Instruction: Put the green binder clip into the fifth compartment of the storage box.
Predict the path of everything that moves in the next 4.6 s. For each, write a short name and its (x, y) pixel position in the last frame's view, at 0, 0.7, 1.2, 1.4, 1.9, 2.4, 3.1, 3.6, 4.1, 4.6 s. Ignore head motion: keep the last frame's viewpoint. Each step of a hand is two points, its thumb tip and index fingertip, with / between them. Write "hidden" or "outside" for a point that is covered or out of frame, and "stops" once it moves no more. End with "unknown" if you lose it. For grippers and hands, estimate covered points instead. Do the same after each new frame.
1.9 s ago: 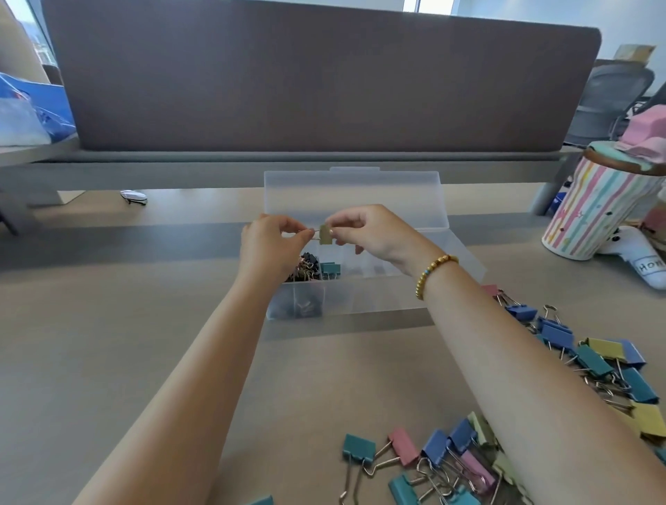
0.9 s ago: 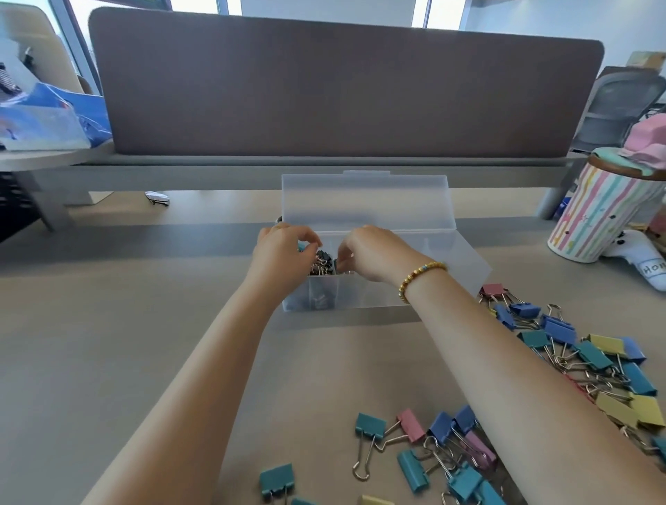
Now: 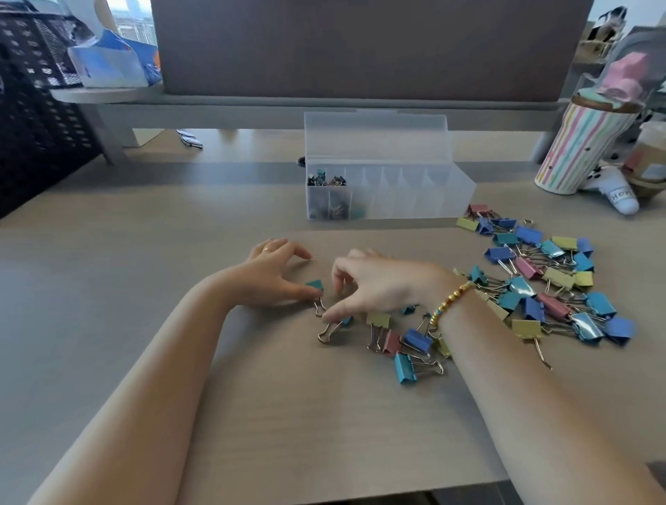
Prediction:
teal binder clip: (314, 286) (307, 247) (330, 166) (330, 155) (325, 152) (338, 153) (353, 186) (361, 181) (361, 181) hidden
teal binder clip: (344, 321) (344, 262) (395, 158) (372, 153) (354, 183) (356, 182) hidden hidden hidden hidden
teal binder clip: (378, 279) (378, 279) (378, 279) (378, 279) (378, 279) (378, 279) (378, 279) (378, 279) (371, 264) (362, 183)
pink binder clip: (407, 283) (407, 283) (407, 283) (407, 283) (407, 283) (407, 283) (407, 283) (407, 283) (397, 273) (394, 185)
left hand: (318, 294)/(313, 256) (313, 253)/(311, 242) (340, 167)/(334, 161) (339, 156)/(333, 149) (333, 151)/(327, 146) (348, 152)/(340, 148) (333, 151)/(338, 151) (376, 199)/(379, 201) (378, 276)/(370, 256) (364, 191)/(364, 183)
right hand: (319, 318)/(334, 294) (336, 269)/(335, 255) (399, 161)/(389, 149) (371, 153)/(369, 150) (353, 177)/(352, 175) (357, 146)/(349, 153) (354, 181)/(353, 178) (390, 197)/(393, 194) (395, 284)/(388, 264) (390, 185)/(388, 180)

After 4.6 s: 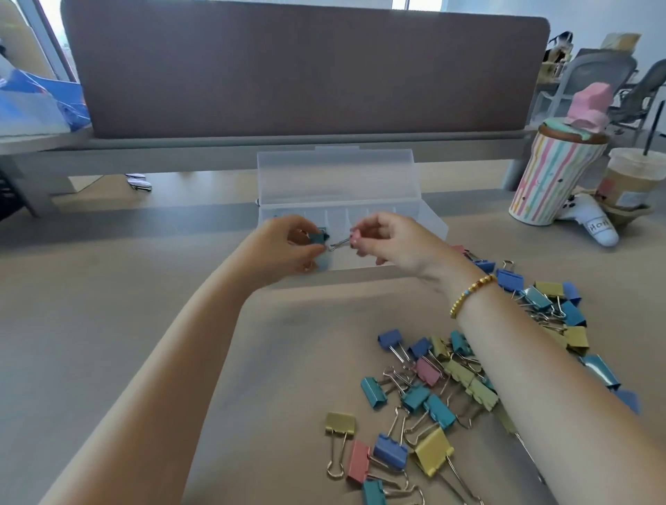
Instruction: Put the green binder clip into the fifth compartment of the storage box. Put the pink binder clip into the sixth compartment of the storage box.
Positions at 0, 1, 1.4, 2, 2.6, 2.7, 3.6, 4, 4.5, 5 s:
teal binder clip: (317, 238) (303, 203) (320, 197) hidden hidden hidden hidden hidden hidden hidden
pink binder clip: (355, 239) (316, 224) stops
yellow binder clip: (339, 423) (339, 423) (339, 423) (339, 423) (339, 423) (339, 423) (298, 334) (306, 292) (286, 217) (298, 196)
pink binder clip: (359, 461) (359, 461) (359, 461) (359, 461) (359, 461) (359, 461) (346, 355) (345, 298) (362, 205) (324, 211)
left hand: (322, 246)/(322, 237) (295, 201)/(296, 186) (303, 192)/(296, 185) (293, 205)/(301, 207) (341, 431)/(342, 321) (342, 430)/(338, 318) (309, 327)/(303, 314) (310, 288)/(317, 278) (284, 208)/(284, 203) (298, 194)/(298, 184)
right hand: (350, 239)/(348, 233) (318, 193)/(319, 204) (317, 194)/(319, 199) (323, 212)/(321, 220) (349, 362)/(357, 333) (354, 398)/(355, 343) (335, 361)/(337, 332) (336, 301)/(335, 296) (358, 198)/(356, 212) (319, 207)/(317, 211)

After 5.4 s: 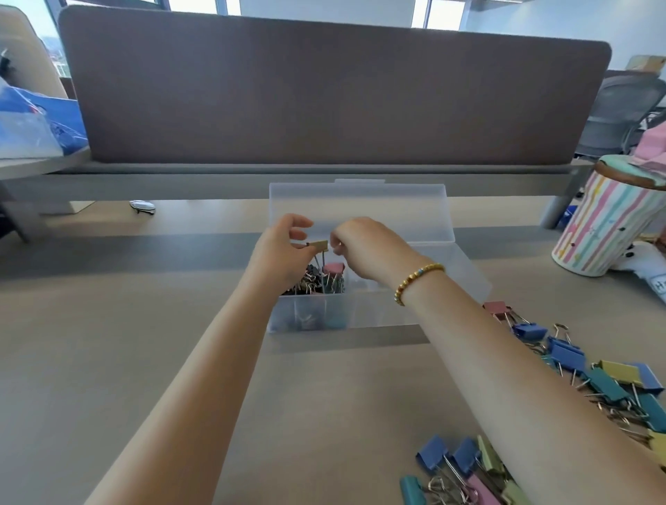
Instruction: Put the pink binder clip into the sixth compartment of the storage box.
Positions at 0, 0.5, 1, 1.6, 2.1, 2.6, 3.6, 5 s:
yellow binder clip: (319, 247) (338, 244) (344, 258) (339, 289) hidden hidden hidden hidden
teal binder clip: (412, 490) (412, 490) (412, 490) (412, 490) (412, 490) (384, 452) (314, 276) (303, 238)
blue binder clip: (432, 453) (432, 453) (432, 453) (432, 453) (432, 453) (410, 450) (403, 286) (341, 244)
left hand: (323, 240)/(312, 220) (315, 244)/(318, 228) (310, 260)/(335, 265) (314, 259)/(336, 260) (394, 373)/(376, 364) (395, 473)/(385, 426) (323, 280)/(307, 277) (311, 238)/(293, 234)
right hand: (340, 245)/(337, 245) (331, 242)/(336, 244) (337, 261)/(345, 261) (365, 270)/(335, 276) (420, 360)/(404, 361) (400, 430)/(410, 417) (405, 282)/(397, 277) (343, 240)/(336, 236)

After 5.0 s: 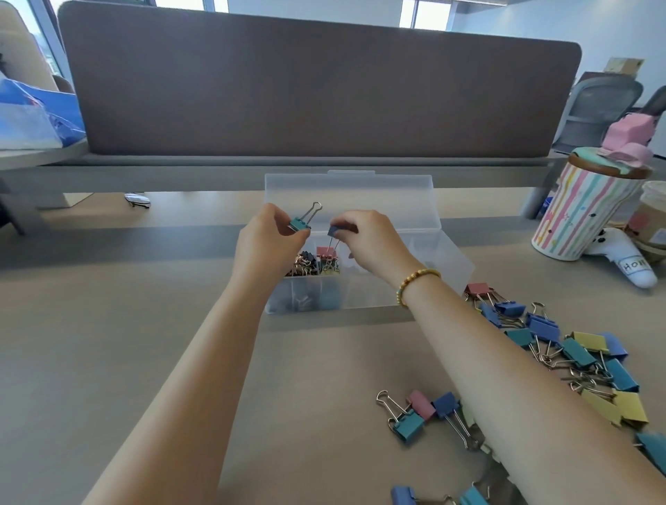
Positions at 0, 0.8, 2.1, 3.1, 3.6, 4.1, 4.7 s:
teal binder clip: (299, 224) (339, 247) hidden hidden hidden hidden hidden
blue binder clip: (335, 230) (327, 245) stops
teal binder clip: (408, 425) (408, 425) (408, 425) (353, 279) (333, 226) (330, 222) (344, 224)
pink binder clip: (420, 404) (420, 404) (420, 404) (417, 287) (363, 237) (347, 253) (348, 266)
left hand: (307, 224)/(289, 220) (291, 238)/(310, 234) (400, 421)/(418, 384) (335, 266)/(336, 276) (314, 217)/(318, 222) (310, 214)/(313, 219) (322, 216)/(325, 221)
right hand: (336, 226)/(329, 223) (351, 216)/(338, 225) (414, 349)/(393, 342) (413, 282)/(404, 278) (353, 224)/(358, 230) (343, 248)/(353, 250) (350, 219)/(341, 233)

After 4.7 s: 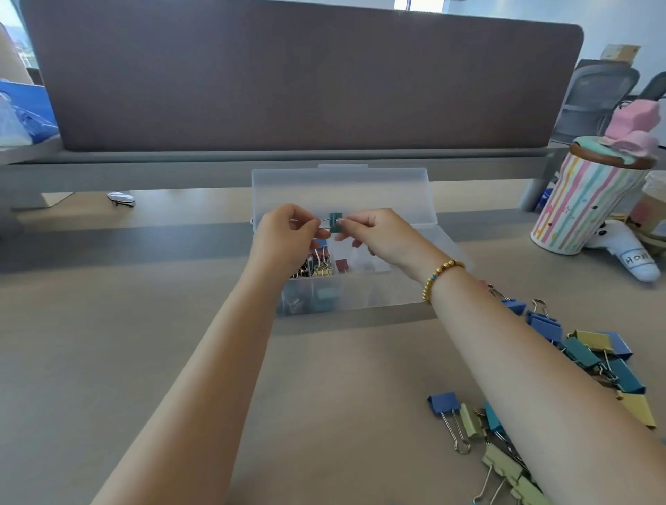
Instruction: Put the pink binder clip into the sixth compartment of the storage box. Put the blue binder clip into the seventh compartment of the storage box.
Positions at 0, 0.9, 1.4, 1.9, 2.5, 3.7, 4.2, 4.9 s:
blue binder clip: outside outside outside outside (404, 431) (341, 262) (345, 269) hidden
teal binder clip: outside outside outside outside (345, 437) (303, 219) (327, 224) (344, 261)
left hand: (313, 214)/(315, 219) (316, 230)/(327, 233) outside/(421, 410) outside/(379, 402) (363, 450)/(346, 414) (313, 216)/(311, 199) (339, 224)/(329, 206) (311, 228)/(319, 219)
right hand: (342, 216)/(333, 232) (347, 245)/(339, 247) (435, 346)/(420, 352) (416, 417)/(403, 417) (378, 415)/(365, 375) (336, 251)/(334, 250) (348, 210)/(341, 221) (350, 236)/(347, 240)

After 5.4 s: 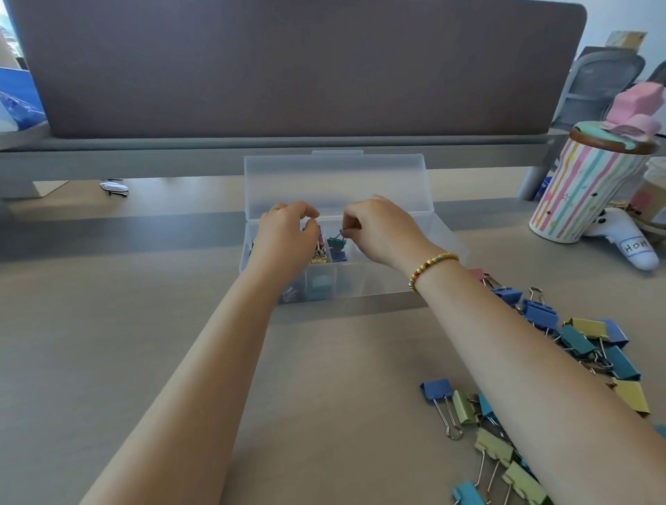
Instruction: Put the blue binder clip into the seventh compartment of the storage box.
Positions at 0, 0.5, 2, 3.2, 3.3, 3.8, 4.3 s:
blue binder clip: (436, 389) (436, 389) (419, 361) (304, 214) (301, 213) (304, 219) (302, 219)
yellow binder clip: (464, 407) (464, 407) (461, 313) hidden hidden (345, 280) (345, 279)
left hand: (308, 217)/(315, 209) (309, 209)/(319, 203) (432, 377)/(407, 346) (307, 214)/(313, 211) (305, 213)/(310, 212) (308, 221)/(312, 214) (307, 220)/(313, 215)
right hand: (344, 224)/(344, 229) (342, 246)/(340, 247) (441, 329)/(456, 325) (355, 208)/(350, 212) (357, 210)/(349, 214) (344, 254)/(345, 252) (338, 246)/(345, 243)

